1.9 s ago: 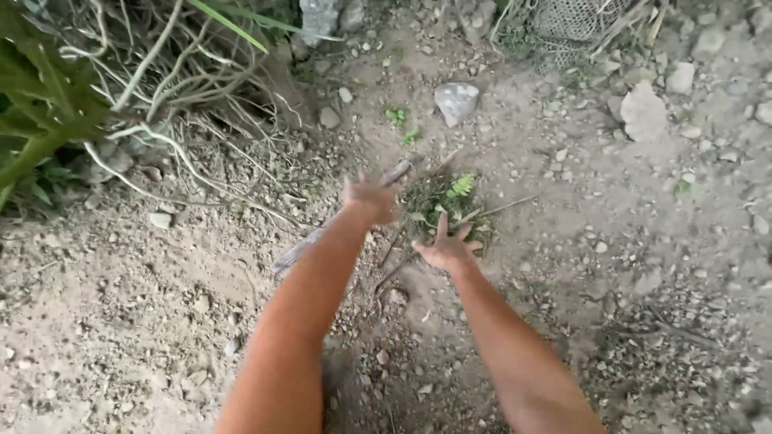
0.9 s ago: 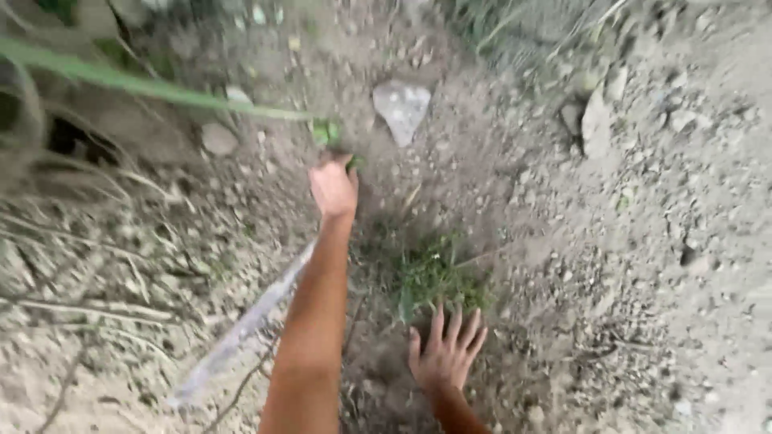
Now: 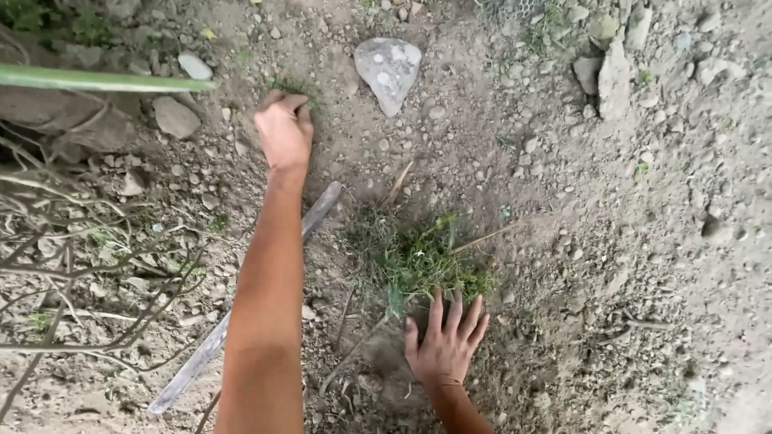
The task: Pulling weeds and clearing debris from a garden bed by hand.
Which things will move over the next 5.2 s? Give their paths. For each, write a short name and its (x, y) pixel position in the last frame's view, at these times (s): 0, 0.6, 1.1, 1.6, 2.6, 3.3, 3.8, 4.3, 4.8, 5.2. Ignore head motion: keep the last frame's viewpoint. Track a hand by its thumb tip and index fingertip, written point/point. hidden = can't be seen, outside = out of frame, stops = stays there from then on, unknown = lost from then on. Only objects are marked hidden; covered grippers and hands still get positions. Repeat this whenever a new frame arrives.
small green leafy weed: (289, 93) (291, 84) (368, 209) hidden hidden hidden hidden hidden hidden hidden
left hand: (301, 114)/(308, 102) (297, 97)/(304, 88) (375, 212)/(371, 204) (186, 279)/(190, 270) (190, 257)/(197, 261) (228, 228)/(218, 223) (274, 217)/(278, 206) (265, 214)/(262, 202) (257, 217)/(273, 211) (348, 225)/(354, 207)
right hand: (409, 320)/(439, 287) (407, 319)/(438, 287) (411, 316)/(439, 284) (389, 396)/(419, 323) (394, 403)/(420, 314) (393, 406)/(419, 314) (393, 413)/(418, 316) (392, 426)/(419, 323) stops

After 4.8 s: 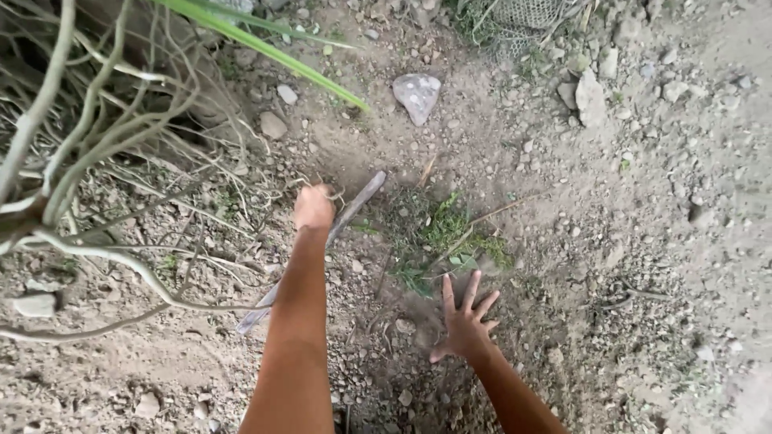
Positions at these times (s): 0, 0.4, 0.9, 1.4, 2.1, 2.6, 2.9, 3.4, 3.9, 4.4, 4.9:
bunch of pulled weeds and twigs: (442, 231) (442, 231) (442, 231) (442, 231) (442, 231) (442, 231) (442, 231) (413, 205) (425, 218) (430, 231) (426, 155)
left hand: (322, 202)/(332, 200) (395, 191)/(399, 182) (329, 250)/(331, 245) (365, 237)/(360, 237) (252, 193)/(230, 195) (274, 200)/(265, 206) (345, 234)/(340, 234) (407, 189)/(396, 188) (417, 196)/(397, 196) (432, 207)/(414, 202) (460, 184)/(428, 132)
right hand: (430, 364)/(450, 276) (427, 364)/(447, 277) (430, 366)/(445, 281) (422, 352)/(440, 284) (421, 350)/(443, 280) (423, 348)/(440, 283) (438, 217)/(455, 197) (401, 200)/(413, 200) (437, 214)/(437, 191) (436, 215)/(452, 219) (488, 132)/(438, 143)

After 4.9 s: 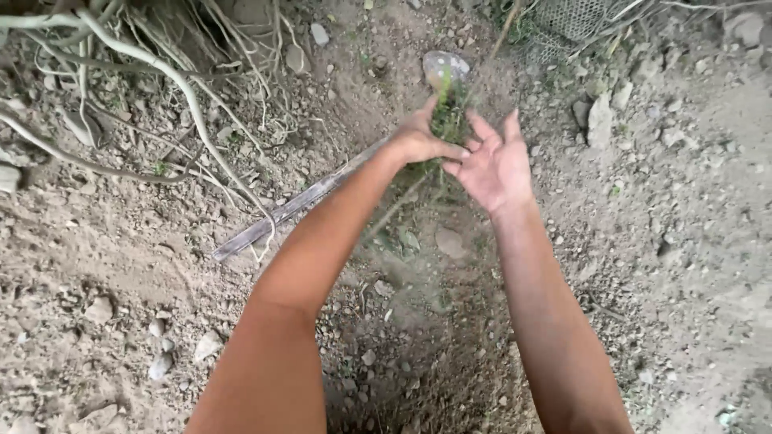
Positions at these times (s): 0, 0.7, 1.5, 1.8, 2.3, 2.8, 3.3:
bunch of pulled weeds and twigs: (448, 123) (418, 188) (373, 163) (406, 211) (390, 181) (402, 216) (422, 198)
left hand: (471, 162)/(451, 106) (426, 179)/(413, 160) (357, 192)/(366, 157) (393, 237)/(412, 190) (376, 198)/(392, 165) (386, 266)/(405, 213) (409, 220)/(422, 180)
right hand: (517, 110)/(465, 111) (431, 217)/(453, 209) (501, 232)/(503, 231) (462, 254)/(482, 241) (470, 189)/(463, 182) (433, 234)/(437, 205) (477, 211)/(472, 203)

